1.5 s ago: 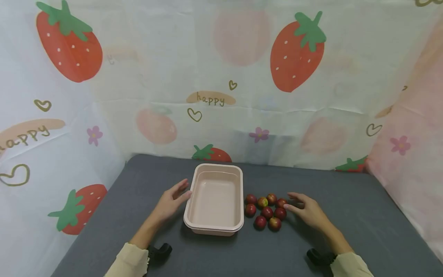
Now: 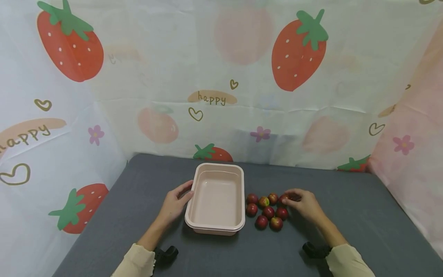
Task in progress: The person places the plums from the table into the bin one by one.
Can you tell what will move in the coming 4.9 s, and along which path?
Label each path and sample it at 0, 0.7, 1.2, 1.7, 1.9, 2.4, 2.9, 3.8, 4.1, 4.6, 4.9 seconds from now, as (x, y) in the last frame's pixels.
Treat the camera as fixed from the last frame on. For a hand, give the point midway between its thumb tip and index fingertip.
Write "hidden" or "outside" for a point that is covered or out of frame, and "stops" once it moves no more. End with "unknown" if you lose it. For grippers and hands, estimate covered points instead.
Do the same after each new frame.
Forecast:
dark red plum: (284, 200) (277, 188) (269, 179) (256, 173) (251, 173) (239, 174) (235, 173) (234, 173) (234, 173) (231, 184) (231, 184)
right hand: (276, 193) (271, 183) (263, 175) (251, 169) (246, 168) (235, 169) (231, 168) (230, 169) (230, 168) (238, 167) (251, 172)

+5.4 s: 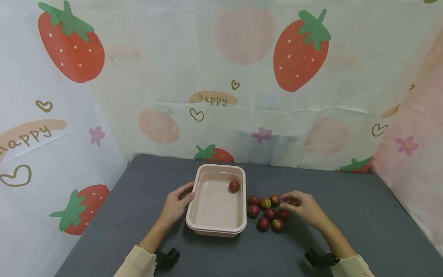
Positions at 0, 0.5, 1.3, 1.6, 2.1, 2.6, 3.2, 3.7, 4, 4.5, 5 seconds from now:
dark red plum: (283, 215) (283, 214) (282, 214) (282, 214) (282, 213) (282, 214) (286, 212) (288, 205) (287, 201) (285, 193) (279, 185)
right hand: (274, 198) (277, 206) (275, 207) (275, 207) (275, 207) (275, 206) (278, 205) (280, 199) (280, 195) (278, 188) (272, 181)

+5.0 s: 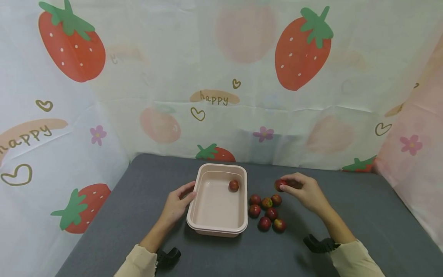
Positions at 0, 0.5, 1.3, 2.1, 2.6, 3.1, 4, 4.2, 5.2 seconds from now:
dark red plum: (280, 185) (273, 179) (260, 175) (247, 172) (239, 172) (234, 173) (232, 175) (231, 175) (209, 223)
right hand: (273, 181) (265, 175) (253, 170) (240, 168) (232, 169) (226, 171) (223, 173) (222, 173) (232, 166)

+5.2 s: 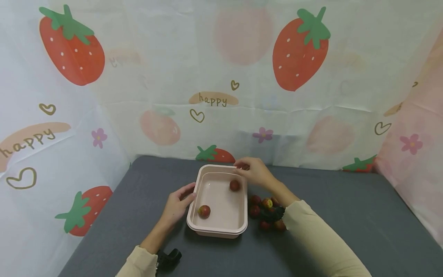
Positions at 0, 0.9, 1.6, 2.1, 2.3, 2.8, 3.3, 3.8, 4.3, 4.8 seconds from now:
red-yellow plum: (280, 225) (280, 225) (279, 225) (278, 225) (278, 225) (278, 225) (278, 225) (283, 224) (286, 219) (287, 211)
right hand: (231, 167) (269, 197) (271, 217) (271, 218) (271, 218) (271, 217) (272, 217) (277, 215) (279, 211) (280, 204)

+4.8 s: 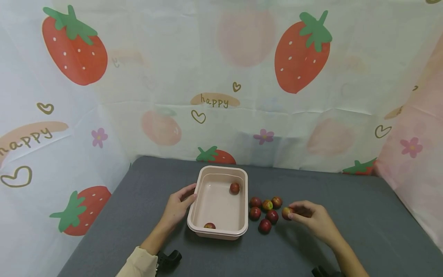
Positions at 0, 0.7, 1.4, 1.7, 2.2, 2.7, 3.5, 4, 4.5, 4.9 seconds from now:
red-yellow plum: (287, 213) (277, 201) (265, 186) (259, 183) (250, 177) (242, 174) (232, 176) (230, 178) (204, 216) (204, 216)
right hand: (281, 206) (272, 195) (259, 182) (253, 179) (244, 173) (237, 171) (226, 172) stops

